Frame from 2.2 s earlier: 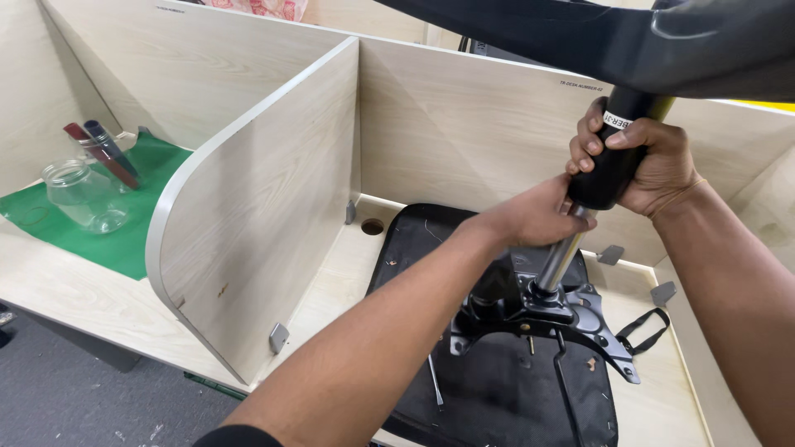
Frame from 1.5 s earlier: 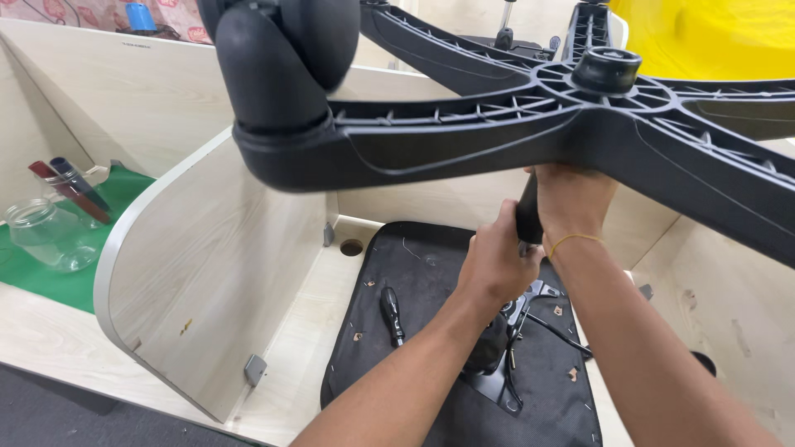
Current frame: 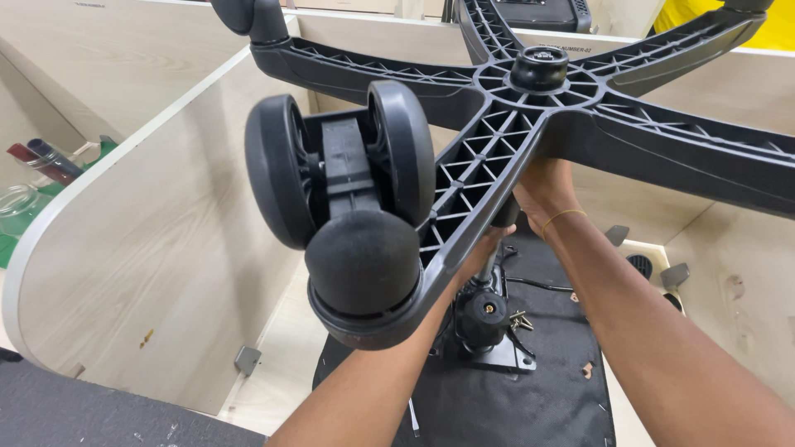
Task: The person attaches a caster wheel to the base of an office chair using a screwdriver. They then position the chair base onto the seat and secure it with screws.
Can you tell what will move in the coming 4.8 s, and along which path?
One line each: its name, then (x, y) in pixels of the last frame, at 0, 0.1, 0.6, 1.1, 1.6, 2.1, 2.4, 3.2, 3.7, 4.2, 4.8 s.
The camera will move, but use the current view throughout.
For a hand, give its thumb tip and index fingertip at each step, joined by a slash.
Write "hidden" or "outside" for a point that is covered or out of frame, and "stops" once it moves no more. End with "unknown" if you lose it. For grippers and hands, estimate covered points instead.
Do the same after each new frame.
black five-star chair base with gas lift and mounting plate: (528, 155) (528, 155) (517, 165) (513, 178) (502, 179) (502, 176) (500, 175) (501, 176) (497, 173) (495, 169) (498, 165)
left hand: (517, 231)/(504, 204) (513, 229)/(497, 211) (507, 234)/(490, 210) (441, 279)/(439, 254) (405, 353)/(407, 326) (408, 345)/(407, 327) (408, 346)/(405, 327) (408, 347)/(404, 328) (409, 343)/(407, 324) stops
right hand: (507, 152)/(512, 129) (509, 152)/(510, 132) (496, 160)/(506, 142) (533, 250)/(531, 249) (495, 371)/(507, 353) (498, 370)/(505, 352) stops

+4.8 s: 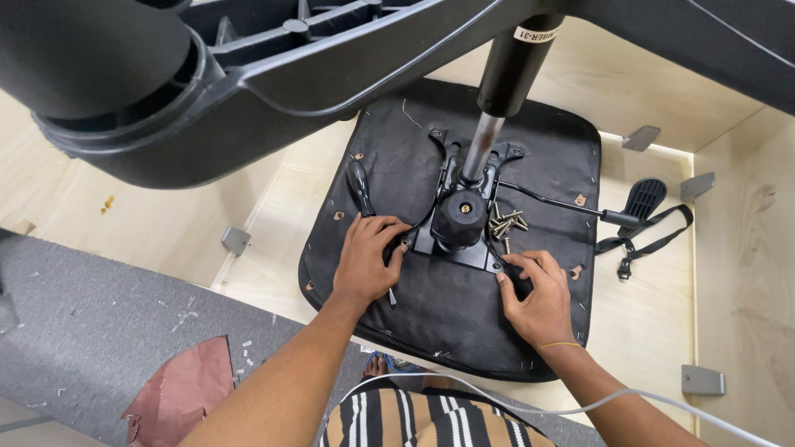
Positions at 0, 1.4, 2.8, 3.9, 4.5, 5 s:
black five-star chair base with gas lift and mounting plate: (530, 40) (532, 40) (542, 39) (545, 32) stops
left hand: (402, 249)/(406, 229) (402, 248)/(404, 230) (407, 255)/(406, 228) (410, 272)/(401, 241) stops
right hand: (500, 280)/(505, 262) (501, 277)/(505, 261) (510, 276)/(523, 258) (516, 233)/(514, 220) (519, 242)/(511, 228) (501, 246)/(501, 236)

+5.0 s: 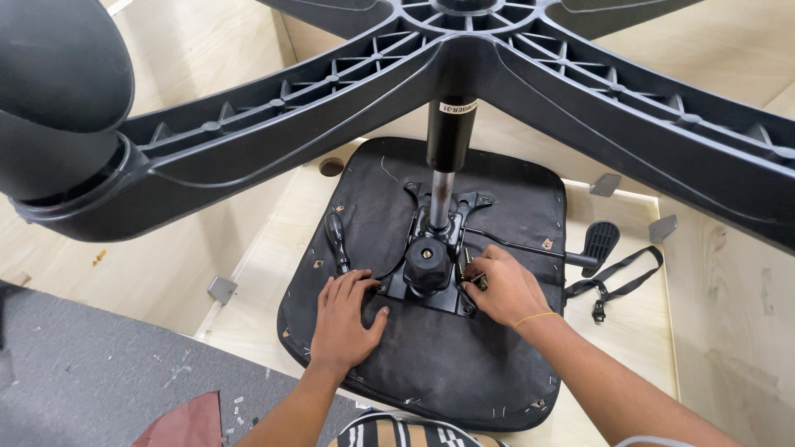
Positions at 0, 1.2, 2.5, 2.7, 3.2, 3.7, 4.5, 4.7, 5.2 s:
brass-colored screw: (478, 281) (470, 308) stops
brass-colored screw: hidden hidden hidden (489, 283) (480, 278) (403, 324) (384, 293) (389, 293) (396, 292)
left hand: (383, 311)/(374, 283) (464, 321)/(464, 297) (468, 329)/(463, 298) (467, 333)/(459, 297) (444, 318)/(438, 293) (395, 308)/(403, 310) (379, 286)/(386, 284) (384, 283)/(391, 285) (391, 287)/(396, 288)
right hand: (469, 285)/(469, 276) (479, 308)/(474, 319) (498, 282)/(493, 270) (491, 290)/(489, 273) (489, 284)/(483, 264) (406, 333)/(404, 315) (408, 317)/(409, 304) stops

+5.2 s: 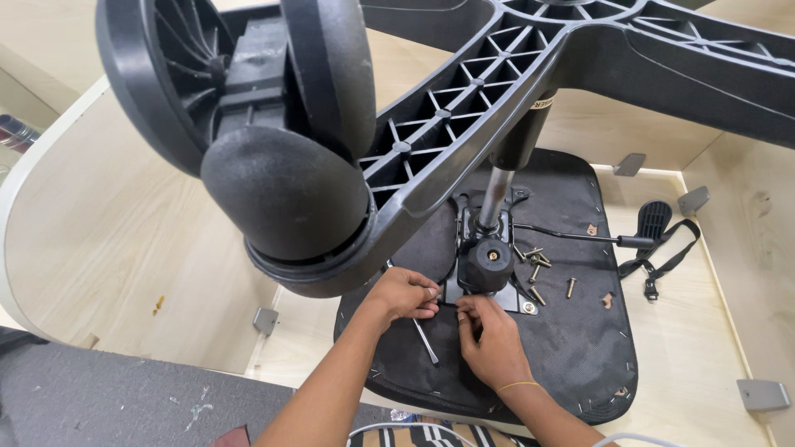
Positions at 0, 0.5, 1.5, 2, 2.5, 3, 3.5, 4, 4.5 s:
left hand: (432, 290)/(436, 290) (432, 292)/(433, 288) (440, 300)/(442, 289) (434, 299)/(436, 275) (439, 296)/(434, 275) (440, 302)/(437, 287) (441, 298)/(434, 290) (441, 298)/(434, 293) (435, 301)/(434, 267)
right hand: (460, 315)/(461, 302) (461, 318)/(462, 305) (460, 318)/(460, 306) (461, 318)/(461, 305) (458, 315)/(460, 304) (494, 176)/(430, 203) (499, 152)/(427, 200) (446, 124)/(411, 168) (469, 246)/(457, 249)

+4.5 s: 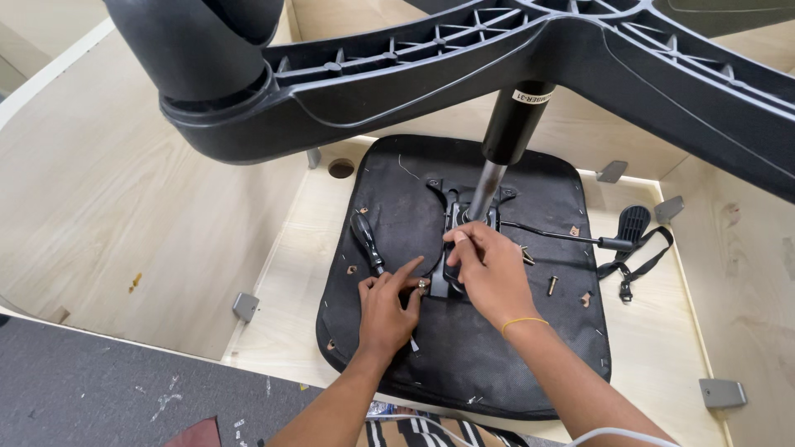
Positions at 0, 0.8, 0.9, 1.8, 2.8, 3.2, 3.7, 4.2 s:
black-handled screwdriver: (378, 266) (378, 266) (376, 266) (447, 206) (444, 215) stops
left hand: (422, 292)/(422, 259) (393, 273)/(374, 250) (391, 255)/(361, 249) (458, 226)/(441, 194) (464, 237)/(434, 210) stops
right hand: (458, 239)/(446, 241) (456, 238)/(444, 238) (458, 240)/(445, 241) (446, 202)/(448, 143) (453, 216)/(442, 168) (453, 217)/(445, 169) stops

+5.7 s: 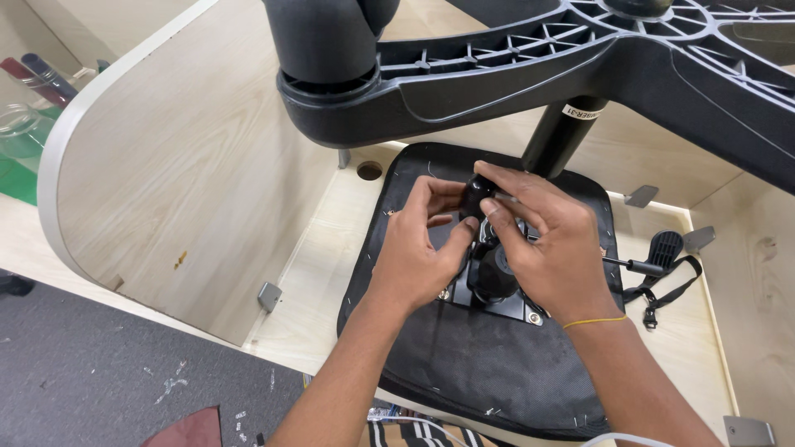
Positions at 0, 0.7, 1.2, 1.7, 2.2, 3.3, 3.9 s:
right hand: (482, 208)/(480, 167) (462, 215)/(463, 177) (461, 218)/(463, 180) (461, 214)/(463, 178) (456, 212)/(455, 177) (465, 214)/(465, 175) (457, 215)/(457, 174)

